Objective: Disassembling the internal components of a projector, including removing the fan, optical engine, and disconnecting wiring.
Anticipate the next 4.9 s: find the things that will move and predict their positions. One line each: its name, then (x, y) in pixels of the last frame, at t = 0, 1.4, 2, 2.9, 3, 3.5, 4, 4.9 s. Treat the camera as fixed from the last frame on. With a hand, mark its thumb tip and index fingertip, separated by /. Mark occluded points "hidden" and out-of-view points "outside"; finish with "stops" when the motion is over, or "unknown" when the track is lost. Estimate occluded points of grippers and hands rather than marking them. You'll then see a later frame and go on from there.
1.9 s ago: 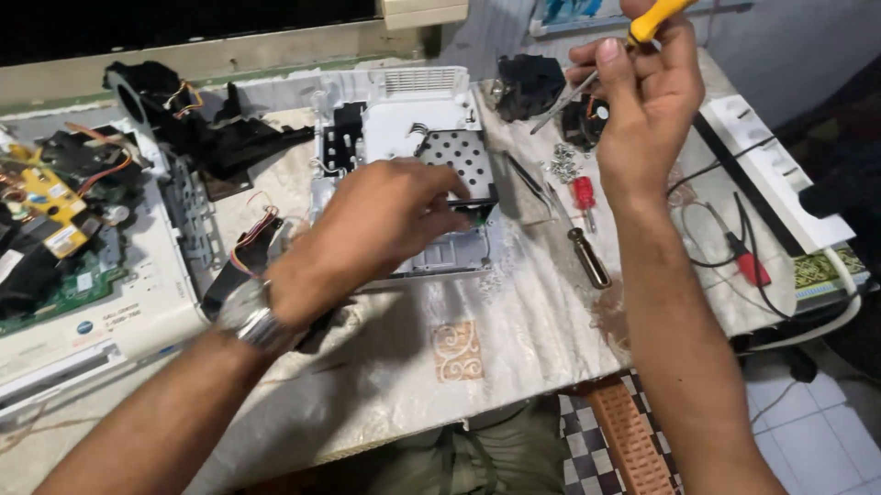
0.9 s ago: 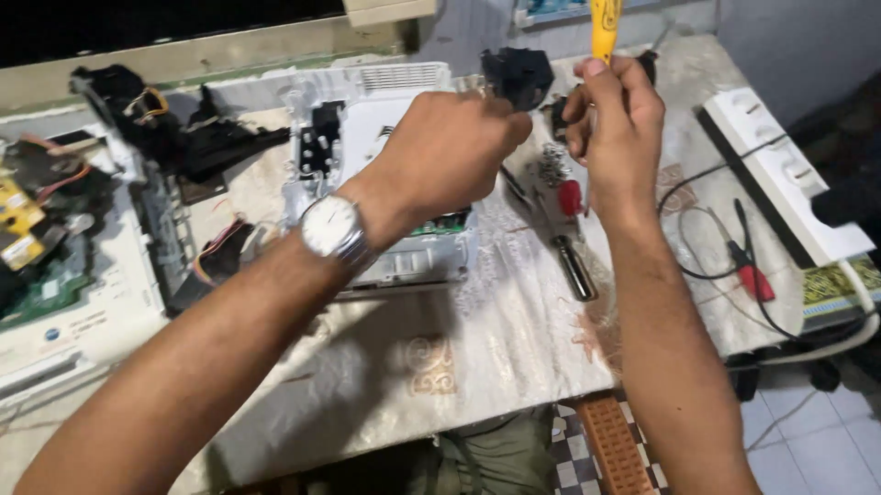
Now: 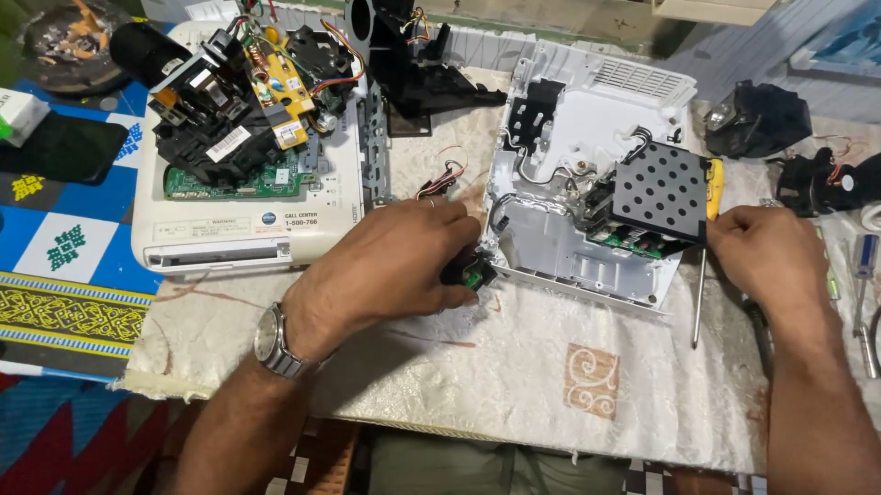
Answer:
black fan housing with wires: (454, 264) (451, 275) (436, 276) (441, 266) (442, 266) (439, 267) (436, 266) (430, 268)
left hand: (469, 303)/(453, 260) (457, 234)/(452, 237) (449, 236)/(455, 230) (444, 226)/(453, 228) (438, 221)/(449, 226) (435, 214)/(440, 214) (438, 224)/(437, 221) (436, 222)/(434, 222)
right hand: (713, 227)/(710, 239) (636, 251)/(637, 241) (475, 293)/(480, 274) (519, 221)/(515, 216) (502, 237)/(503, 223) (477, 249)/(464, 237) (484, 243)/(476, 242) (460, 250)/(459, 252)

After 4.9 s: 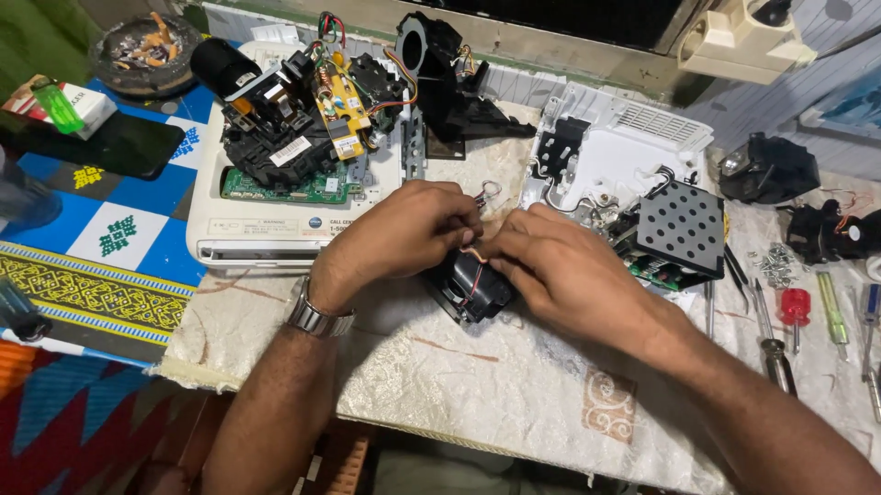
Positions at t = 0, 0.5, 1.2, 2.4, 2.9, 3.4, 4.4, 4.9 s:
small green circuit board with wires: hidden hidden (465, 220) (456, 223) (579, 178) (669, 246) (662, 270) (671, 268)
black fan housing with wires: (468, 281) (475, 278) (472, 258) stops
left hand: (473, 238)/(470, 239) (465, 235)/(468, 231) (455, 208)/(453, 208) (486, 169)/(507, 147) (492, 173)/(506, 162) (630, 261)/(640, 236) (658, 269)/(665, 248) (664, 279)/(672, 261)
right hand: (496, 266)/(493, 268) (498, 225)/(486, 219) (512, 202)/(502, 211) (520, 130)/(512, 123) (689, 114)/(687, 106) (786, 211)/(773, 198) (666, 289)/(678, 269) (683, 266)/(670, 269)

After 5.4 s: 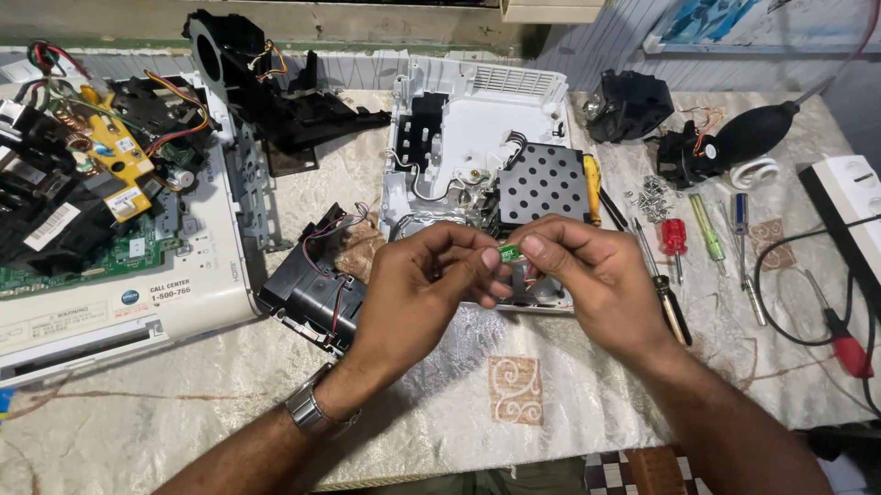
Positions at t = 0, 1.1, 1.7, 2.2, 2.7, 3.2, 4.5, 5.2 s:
small green circuit board with wires: (509, 253) (505, 246) (504, 249) (502, 251) (502, 250) (505, 251) (510, 251) (627, 163)
right hand: (529, 242)/(513, 263) (511, 250)/(518, 238) (509, 251)/(510, 244) (510, 253)/(511, 245) (510, 251)/(514, 244) (516, 252)/(517, 245) (525, 244)/(516, 242) (643, 164)/(652, 162)

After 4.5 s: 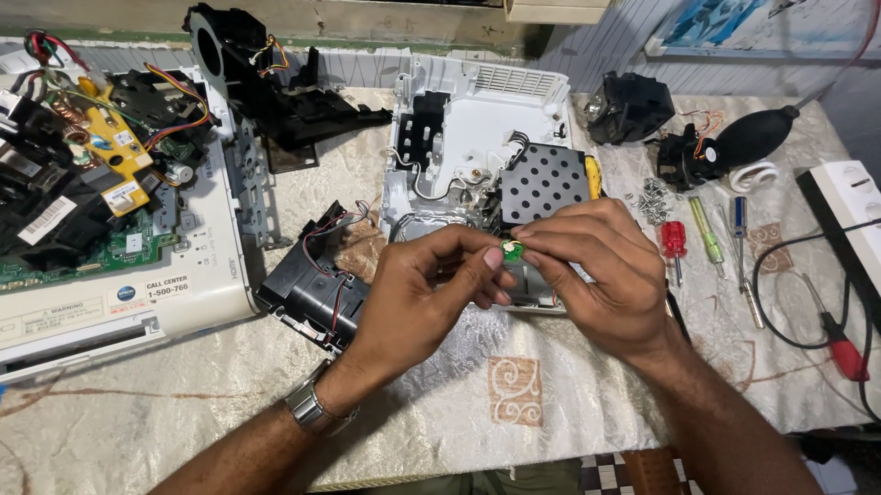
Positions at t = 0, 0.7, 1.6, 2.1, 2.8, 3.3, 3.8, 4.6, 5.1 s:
small green circuit board with wires: (512, 252) (630, 165) (625, 178) stops
black fan housing with wires: (311, 283) (311, 283) (311, 283) (311, 283) (320, 300) (324, 295) (326, 293) (328, 296) (297, 266)
left hand: (495, 255)/(510, 255) (492, 258)/(501, 256) (472, 236)/(482, 237) (335, 208)/(333, 193) (287, 259)/(312, 239) (288, 255)/(312, 233) (285, 255)/(316, 231) (297, 256)/(322, 233) (282, 221)/(293, 180)
right hand: (529, 244)/(520, 242) (646, 166)/(656, 164) (665, 158)/(663, 147) (616, 162)/(611, 160) (394, 325)/(390, 289) (391, 322)/(389, 285) (407, 312)/(403, 288) (394, 322)/(396, 298) (393, 291)/(395, 272)

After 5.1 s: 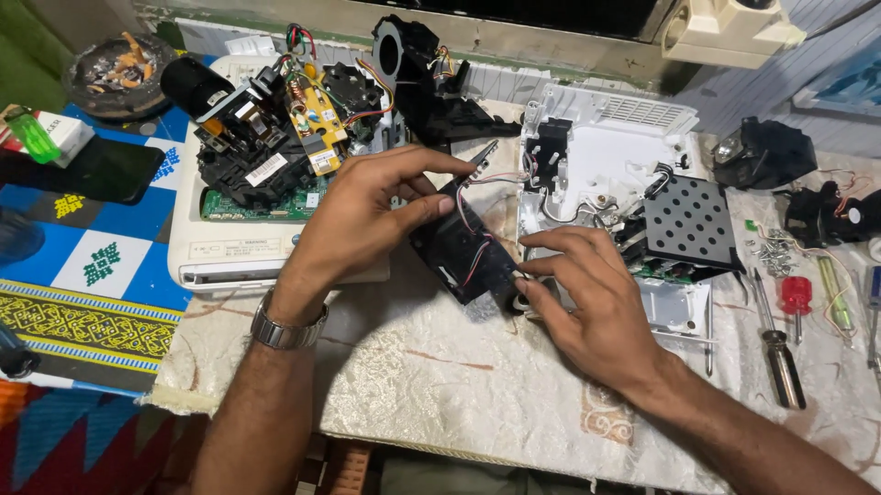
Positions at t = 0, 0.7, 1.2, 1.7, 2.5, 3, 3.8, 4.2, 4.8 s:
black fan housing with wires: (464, 245) (494, 233) (513, 248) (521, 255) (572, 221) (582, 222) (599, 216) (576, 211) (568, 213)
left hand: (453, 206)/(472, 172) (463, 201)/(481, 167) (475, 206)/(489, 176) (482, 204)/(505, 169) (497, 208)/(515, 148) (507, 216)/(521, 153) (524, 218)/(537, 210) (495, 193)/(514, 193) (486, 199)/(508, 191)
right hand: (521, 286)/(524, 269) (516, 318)/(546, 227) (522, 335)/(552, 221) (523, 337)/(547, 221) (656, 216)/(583, 196) (664, 210)/(587, 189) (695, 206)/(597, 224) (634, 256)/(616, 187) (635, 241)/(604, 191)

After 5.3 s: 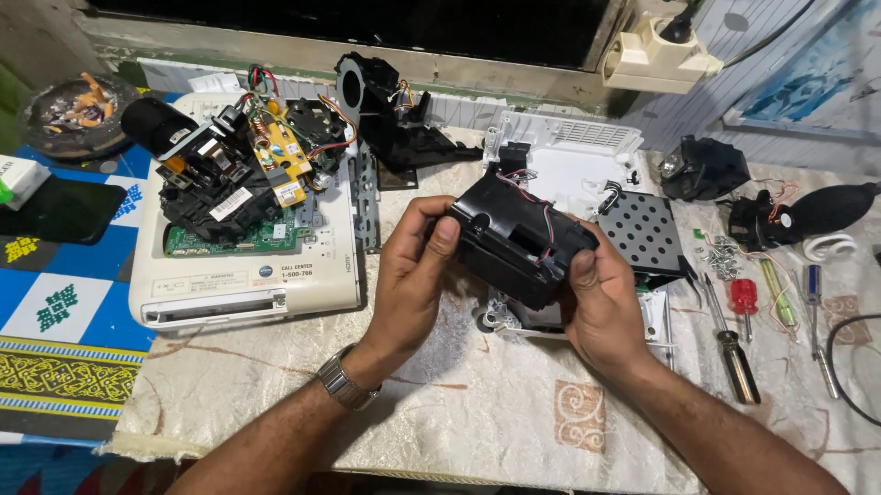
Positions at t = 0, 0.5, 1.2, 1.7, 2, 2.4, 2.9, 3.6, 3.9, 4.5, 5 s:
black fan housing with wires: (520, 239) (505, 259) (504, 263) (509, 253) (506, 253) (509, 255) (514, 257) (520, 255) (521, 255) (524, 264) (507, 240)
left hand: (443, 222)/(467, 207) (432, 215)/(456, 210) (435, 221)/(459, 220) (519, 314)/(471, 207) (515, 290)/(470, 207) (516, 297)/(476, 211) (518, 305)/(483, 205) (519, 310)/(481, 198) (520, 318)/(481, 191) (507, 322)/(493, 199) (512, 313)/(459, 173)
right hand: (587, 246)/(551, 217) (560, 265)/(537, 252) (571, 270)/(540, 268) (574, 245)/(541, 253) (568, 247)/(533, 247) (573, 239)/(544, 238) (551, 263)/(550, 245) (558, 258)/(556, 237) (559, 264)/(559, 245) (561, 273)/(566, 254) (549, 265)/(546, 235)

